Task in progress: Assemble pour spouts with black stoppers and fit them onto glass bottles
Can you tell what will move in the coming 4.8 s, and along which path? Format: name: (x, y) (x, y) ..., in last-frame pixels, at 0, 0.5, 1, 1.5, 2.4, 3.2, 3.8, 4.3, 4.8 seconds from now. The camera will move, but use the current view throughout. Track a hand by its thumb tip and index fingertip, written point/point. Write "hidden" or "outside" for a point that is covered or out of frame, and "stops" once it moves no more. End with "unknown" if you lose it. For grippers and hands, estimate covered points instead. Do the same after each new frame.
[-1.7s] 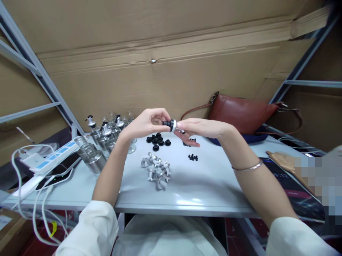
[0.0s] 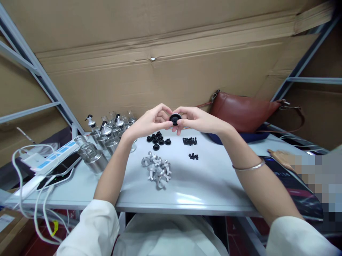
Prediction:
silver pour spout with black stopper: (175, 119) (175, 119) (175, 119) (174, 118) (175, 118) (171, 122) (166, 132) stops
small black spout cap: hidden hidden hidden hidden hidden hidden (195, 141) (191, 132) (178, 125)
left hand: (175, 125)/(172, 117) (174, 123)/(172, 118) (174, 124)/(168, 117) (174, 124)/(169, 117) (174, 121)/(173, 116) (169, 130)/(169, 122) (162, 138)/(170, 132) (159, 137)/(167, 131) (165, 136)/(171, 131)
right hand: (174, 123)/(172, 121) (174, 124)/(173, 121) (176, 125)/(174, 120) (174, 125)/(174, 119) (173, 122)/(171, 120) (179, 127)/(174, 120) (198, 140)/(196, 140) (195, 130)/(194, 130) (175, 122)/(176, 120)

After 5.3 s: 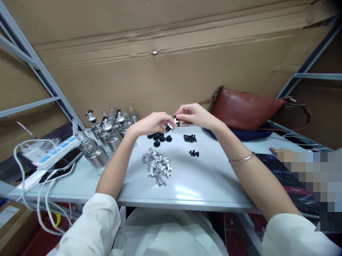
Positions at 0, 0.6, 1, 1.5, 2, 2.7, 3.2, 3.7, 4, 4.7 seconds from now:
silver pour spout with black stopper: (171, 125) (174, 123) (177, 119) (177, 120) (178, 116) (176, 110) (177, 112) (176, 111) (180, 122) (184, 126)
small black spout cap: (176, 119) (179, 115) (182, 110) (181, 110) (183, 108) (178, 100) (178, 101) (177, 102) (179, 106) (184, 115)
left hand: (167, 132)/(174, 128) (172, 130)/(178, 125) (174, 128)/(181, 120) (173, 128)/(184, 124) (175, 127)/(182, 102) (175, 121)/(179, 100) (178, 123)/(178, 99) (179, 122)/(177, 104) (180, 129)/(182, 112) (97, 129)/(100, 120)
right hand: (175, 118)/(176, 119) (176, 113)/(179, 114) (181, 107)/(183, 108) (180, 106)/(184, 108) (181, 103)/(186, 106) (175, 116)/(180, 113) (175, 117)/(183, 120) (173, 119)/(179, 117) (175, 112)/(177, 115) (177, 118)/(191, 121)

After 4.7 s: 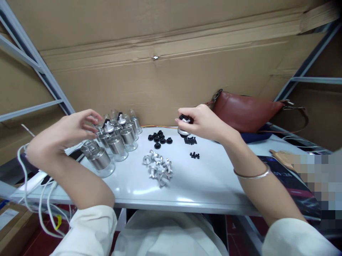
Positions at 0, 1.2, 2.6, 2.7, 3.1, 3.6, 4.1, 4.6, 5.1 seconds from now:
silver pour spout with black stopper: (184, 128) (183, 130) (195, 113) (195, 113) (201, 111) (184, 133) (184, 135) (183, 138) (186, 139)
small black spout cap: (185, 117) (184, 120) (203, 100) (203, 101) (208, 96) (188, 122) (186, 124) (182, 129) (185, 129)
glass bottle with steel sleeve: (100, 159) (126, 158) (177, 151) (178, 153) (180, 157) (179, 158) (181, 158) (181, 160) (183, 160)
left hand: (100, 131)/(103, 122) (127, 144)/(138, 133) (175, 136)/(184, 137) (177, 138)/(185, 139) (184, 142)/(187, 141) (182, 149)/(186, 142) (182, 149)/(192, 145) (183, 149)/(190, 149) (184, 149)/(190, 151)
right hand: (178, 120)/(192, 123) (176, 122)/(189, 127) (191, 106)/(200, 111) (190, 106)/(199, 112) (196, 101)/(199, 107) (182, 130)/(186, 133) (181, 133)/(188, 136) (180, 137)/(191, 137) (183, 136)/(195, 136)

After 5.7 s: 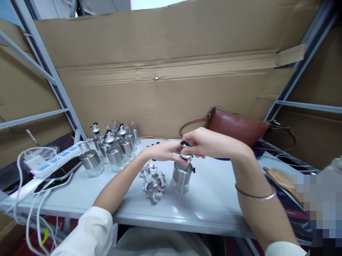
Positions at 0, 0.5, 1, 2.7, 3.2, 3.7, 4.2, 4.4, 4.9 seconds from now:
silver pour spout with black stopper: (185, 152) (141, 126) (98, 138) (89, 149) stops
small black spout cap: (185, 144) (138, 116) (94, 128) (86, 142) stops
glass bottle with steel sleeve: (182, 174) (145, 154) (103, 165) (97, 166) stops
silver pour spout: hidden hidden hidden (146, 165) (150, 165) (159, 157) (165, 158) (169, 155) (174, 150)
left hand: (191, 168)/(195, 161) (149, 140)/(148, 128) (107, 150)/(96, 146) (142, 163)/(150, 157) (145, 170)/(150, 163) (155, 161)/(155, 156) (162, 163)/(162, 158) (167, 160)/(167, 155) (178, 156)/(177, 153)
right hand: (183, 153)/(194, 153) (188, 127)/(187, 112) (180, 138)/(182, 137) unknown

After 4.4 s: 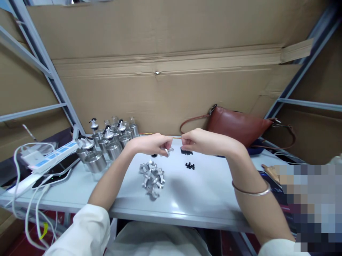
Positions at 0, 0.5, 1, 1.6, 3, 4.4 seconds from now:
silver pour spout: (168, 151) (174, 147) (178, 151) (170, 153) (167, 154) (178, 154)
tiny black plug: hidden hidden hidden hidden (179, 142) (187, 148)
left hand: (167, 156)/(166, 151) (178, 152)/(177, 149) (178, 168)/(187, 164) (166, 166)/(174, 165) (162, 164)/(169, 165) (170, 162)/(174, 168)
right hand: (185, 148)/(190, 150) (182, 146)/(189, 151) (182, 147)/(185, 154) (188, 156)/(185, 154) (181, 144)/(177, 147) (187, 158)/(184, 144)

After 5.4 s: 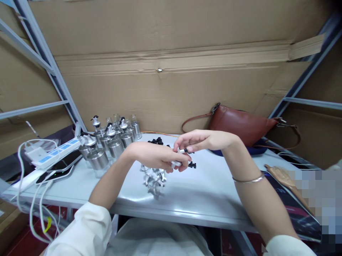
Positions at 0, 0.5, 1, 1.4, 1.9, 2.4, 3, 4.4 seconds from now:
silver pour spout: (178, 158) (178, 157) (176, 136) (176, 135) (179, 131) (179, 132) (181, 133) (180, 130)
tiny black plug: (186, 150) (186, 150) (188, 133) hidden hidden hidden hidden hidden
black ribbed stopper: hidden hidden hidden hidden (159, 144) (159, 145) (160, 140) (171, 128)
left hand: (171, 169)/(180, 174) (171, 168)/(177, 173) (175, 146)/(182, 141) (178, 142)/(176, 131) (154, 148)/(157, 149) (153, 149)/(157, 151) (160, 145)/(160, 146) (169, 128)/(166, 127)
right hand: (185, 152)/(175, 152) (185, 151)/(176, 151) (186, 133)/(179, 131) (183, 134)/(183, 132) (184, 132)/(186, 132) (182, 134)/(185, 133) (183, 135)/(187, 134) (182, 134)/(190, 134)

